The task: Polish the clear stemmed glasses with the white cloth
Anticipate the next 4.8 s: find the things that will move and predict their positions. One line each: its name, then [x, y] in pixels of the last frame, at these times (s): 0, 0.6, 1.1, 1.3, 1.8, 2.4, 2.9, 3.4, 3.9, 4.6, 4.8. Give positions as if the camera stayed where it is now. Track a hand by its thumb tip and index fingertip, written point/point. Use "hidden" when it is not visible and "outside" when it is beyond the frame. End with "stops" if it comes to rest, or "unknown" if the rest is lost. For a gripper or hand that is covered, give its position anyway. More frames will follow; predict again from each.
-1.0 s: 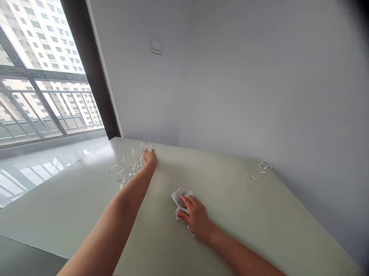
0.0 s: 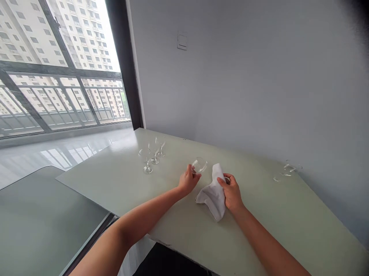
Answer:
white cloth: [213, 195] [205, 192] [206, 192] [208, 191] [203, 187] [203, 188] [208, 188] [212, 196] [209, 201] [215, 190] [230, 175]
clear stemmed glass: [198, 167] [198, 176] [200, 175] [201, 174] [198, 170] [202, 176] [207, 176] [207, 186] [205, 189] [207, 190] [205, 180]
left hand: [199, 174]/[195, 169] [205, 183]/[199, 169] [204, 182]/[199, 168] [203, 181]/[199, 169] [200, 176]/[196, 165] [205, 185]/[203, 168] [206, 181]/[205, 171] [204, 187]/[203, 191] [200, 192]/[192, 199] [204, 190]/[196, 201] [199, 180]/[197, 188]
right hand: [219, 177]/[222, 176] [209, 175]/[208, 170] [211, 176]/[208, 174] [211, 176]/[211, 178] [209, 176]/[203, 171] [206, 185]/[201, 178] [214, 182]/[210, 183] [218, 203]/[213, 203] [214, 207]/[209, 205] [219, 204]/[211, 200] [233, 183]/[224, 174]

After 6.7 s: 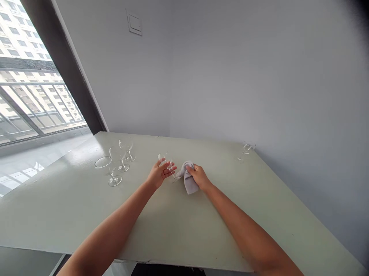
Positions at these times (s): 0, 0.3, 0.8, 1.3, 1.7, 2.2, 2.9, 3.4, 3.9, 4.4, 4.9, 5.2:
white cloth: [189, 178] [168, 181] [184, 179] [178, 184] [183, 198] [183, 198] [183, 198] [177, 198] [180, 189] [190, 188] [205, 162] [188, 186]
clear stemmed glass: [167, 165] [168, 167] [165, 164] [163, 161] [174, 166] [227, 151] [235, 151] stops
clear stemmed glass: [127, 150] [127, 150] [127, 150] [127, 150] [127, 150] [127, 150] [127, 150] [127, 150] [126, 152] [156, 150] [177, 169] [175, 171]
left hand: [170, 162]/[167, 160] [171, 163]/[175, 170] [168, 162]/[164, 160] [170, 163]/[156, 154] [181, 175]/[169, 160] [188, 187]/[185, 168] [186, 180]/[182, 165] [169, 165]/[167, 160] [137, 150]/[126, 150] [160, 155]/[154, 152] [175, 174]/[173, 162] [178, 176]/[175, 164]
right hand: [186, 166]/[184, 170] [176, 185]/[168, 185] [187, 165]/[181, 174] [179, 172]/[173, 183] [176, 174]/[176, 171] [221, 155]/[221, 156] [230, 155]/[233, 155] [176, 191]/[183, 197] [185, 184]/[188, 187] [196, 176]/[195, 176] [200, 179]/[203, 182] [188, 189]/[185, 171]

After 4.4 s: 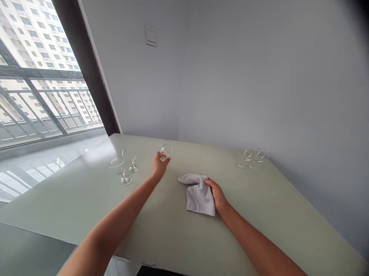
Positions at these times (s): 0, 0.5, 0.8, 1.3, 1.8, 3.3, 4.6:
white cloth: [198, 194] [215, 167] [197, 191] [198, 202] [192, 201] hidden [206, 191]
clear stemmed glass: [165, 153] [186, 172] [184, 174] [192, 181] [193, 182] [186, 192] [214, 174]
left hand: [169, 158]/[164, 155] [183, 178]/[182, 166] [186, 180]/[184, 168] [190, 185]/[193, 175] [191, 186]/[191, 178] [180, 195]/[173, 201] [203, 183]/[206, 171]
right hand: [205, 181]/[204, 182] [209, 185]/[212, 188] [197, 194]/[194, 175] [196, 187]/[191, 180] [196, 192]/[192, 187] unknown

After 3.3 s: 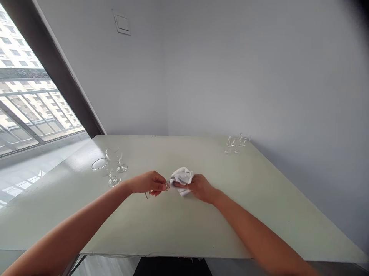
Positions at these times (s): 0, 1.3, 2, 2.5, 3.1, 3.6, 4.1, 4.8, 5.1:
white cloth: hidden [193, 180] [188, 186] [183, 173] [177, 188] [182, 202] [182, 202] [182, 202] [181, 208]
clear stemmed glass: [171, 183] [198, 162] [178, 166] [170, 163] [165, 157] [175, 158] [215, 146] stops
left hand: [167, 187]/[161, 194] [190, 173]/[192, 161] [181, 167]/[180, 162] [174, 163]/[173, 162] [171, 160]/[163, 151] [182, 168]/[171, 152] [185, 174]/[186, 170] [179, 168]/[182, 170] [169, 165]/[169, 162]

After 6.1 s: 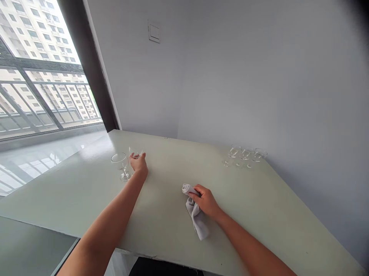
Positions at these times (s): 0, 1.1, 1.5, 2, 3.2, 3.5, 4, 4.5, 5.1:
white cloth: [195, 212] [187, 184] [188, 186] [192, 190] [196, 185] [186, 183] [192, 168] [203, 158] [191, 164]
clear stemmed glass: hidden [177, 168] [183, 174] [184, 179] [190, 173] [188, 168] [185, 172] [183, 164] [186, 169]
right hand: [190, 193]/[192, 197] [186, 179]/[179, 166] [184, 184]/[180, 179] [191, 187]/[187, 183] [197, 180]/[193, 176] [194, 174]/[190, 171] [202, 174]/[188, 175] [204, 166]/[196, 161] [194, 151]/[189, 159]

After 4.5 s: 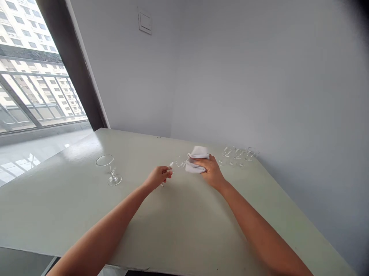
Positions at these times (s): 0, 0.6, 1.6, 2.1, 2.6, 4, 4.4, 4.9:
white cloth: [197, 159] [185, 166] [174, 182] [186, 164] [182, 172] [173, 201] stops
clear stemmed glass: [176, 166] [180, 171] [168, 166] [160, 162] [162, 161] [208, 160] [233, 161] [233, 160]
left hand: [173, 172]/[172, 174] [176, 176]/[177, 168] [169, 166]/[173, 158] [160, 158]/[163, 160] [161, 158]/[167, 158] [179, 177]/[178, 170] [178, 176]/[179, 174] [173, 170]/[175, 172]
right hand: [198, 168]/[190, 163] [188, 152]/[183, 161] [178, 170]/[171, 176] [186, 163]/[183, 166] [183, 164]/[181, 164] [202, 163]/[202, 162] [226, 165]/[226, 164] [218, 172]/[219, 171]

